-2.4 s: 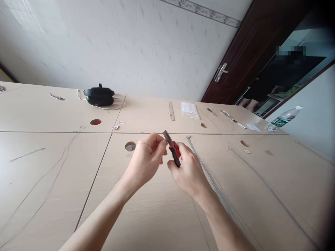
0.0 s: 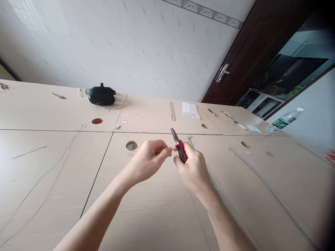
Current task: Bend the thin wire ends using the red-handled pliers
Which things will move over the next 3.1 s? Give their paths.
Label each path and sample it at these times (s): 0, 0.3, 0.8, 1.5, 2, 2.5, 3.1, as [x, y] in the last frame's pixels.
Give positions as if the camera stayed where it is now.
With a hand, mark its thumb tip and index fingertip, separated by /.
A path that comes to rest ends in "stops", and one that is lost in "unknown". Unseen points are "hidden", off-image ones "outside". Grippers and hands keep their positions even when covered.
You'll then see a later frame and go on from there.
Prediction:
red-handled pliers: [179, 144] [178, 145] [178, 145] [167, 151] [164, 152] [165, 152] [162, 155]
thin wire: [174, 146] [170, 146] [175, 147] [160, 157] [155, 156] [155, 157] [152, 158]
left hand: [171, 149]/[164, 160] [165, 149]/[160, 160] [171, 151]/[151, 162] [154, 164]/[135, 175] [152, 166]/[134, 179] [153, 166]/[135, 179] [148, 164]/[142, 180]
right hand: [178, 157]/[175, 153] [177, 158]/[173, 155] [178, 157]/[175, 154] [167, 164]/[163, 160] [165, 165]/[162, 162] [166, 164]/[163, 162] [163, 164]/[161, 164]

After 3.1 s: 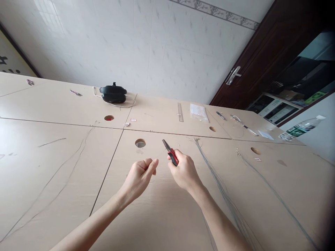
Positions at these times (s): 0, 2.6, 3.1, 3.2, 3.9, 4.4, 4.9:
red-handled pliers: [171, 153] [172, 160] [171, 159] [170, 158] [165, 158] [167, 156] [168, 156]
thin wire: [162, 155] [142, 217] [140, 218] [141, 218] [142, 212] [153, 172] [158, 177]
right hand: [172, 162]/[170, 162] [174, 169]/[171, 168] [173, 170]/[170, 171] [172, 170]/[170, 170] [166, 170]/[164, 170] [168, 169]/[166, 168] [169, 168]/[167, 167]

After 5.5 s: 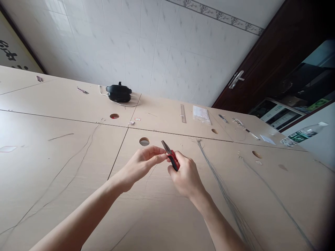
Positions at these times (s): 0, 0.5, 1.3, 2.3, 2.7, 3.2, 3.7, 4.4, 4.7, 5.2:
red-handled pliers: [171, 155] [170, 155] [170, 154] [168, 157] [169, 157] [178, 152] [180, 150] [182, 149] [188, 148] [195, 145]
thin wire: [165, 155] [164, 155] [159, 152] [160, 154] [162, 154] [169, 161] [153, 223] [164, 144] [171, 149] [183, 163]
left hand: [167, 154]/[168, 157] [166, 151]/[164, 159] [160, 149]/[157, 159] [162, 151]/[157, 161] [162, 149]/[159, 159] [171, 161]/[172, 176] [175, 140]/[183, 192] [147, 120]/[160, 124] [168, 130]/[174, 142] [186, 171]/[181, 195]
right hand: [172, 167]/[170, 165] [171, 167]/[170, 166] [172, 169]/[167, 157] [170, 170]/[166, 164] [171, 168]/[168, 166] [178, 164]/[175, 162] [179, 163]/[178, 162] [181, 161]/[178, 158] [186, 159]/[182, 156] [191, 158]/[189, 153]

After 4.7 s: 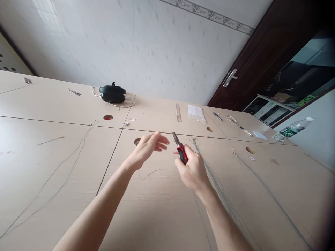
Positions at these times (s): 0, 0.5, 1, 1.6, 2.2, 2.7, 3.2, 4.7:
red-handled pliers: [181, 147] [188, 144] [184, 146] [180, 148] stops
thin wire: [164, 149] [176, 162] [158, 188] [172, 144] [174, 145] [172, 143] [172, 145] [173, 146]
left hand: [160, 130]/[167, 142] [178, 171]/[173, 195] [143, 114]/[176, 128] [169, 132]/[174, 147] [171, 146]/[168, 151] [170, 144]/[169, 149] [170, 146]/[170, 150] [168, 149]/[160, 155]

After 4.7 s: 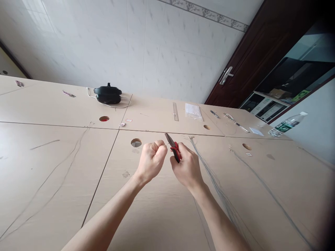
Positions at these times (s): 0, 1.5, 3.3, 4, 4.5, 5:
red-handled pliers: [174, 147] [182, 144] [186, 146] [181, 148] stops
left hand: [163, 149]/[154, 155] [167, 144]/[164, 150] [140, 124]/[140, 122] [164, 149]/[165, 156] stops
right hand: [176, 157]/[178, 158] [173, 147]/[174, 150] [176, 147]/[178, 153] [170, 149]/[173, 155] stops

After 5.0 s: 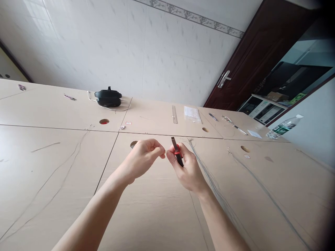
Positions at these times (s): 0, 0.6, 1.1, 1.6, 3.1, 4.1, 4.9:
red-handled pliers: [177, 151] [190, 142] [191, 141] [182, 148] [176, 158] [184, 152] [176, 160]
thin wire: [165, 152] [171, 143] [176, 150] [167, 149] [154, 154] [166, 157] [156, 156]
left hand: [164, 149]/[162, 159] [107, 114]/[116, 113] unknown
right hand: [168, 152]/[170, 157] [183, 143]/[184, 147] [185, 143]/[186, 146] [174, 150]/[176, 155] [169, 158]/[170, 161] [176, 152]/[178, 158] [168, 158]/[170, 164]

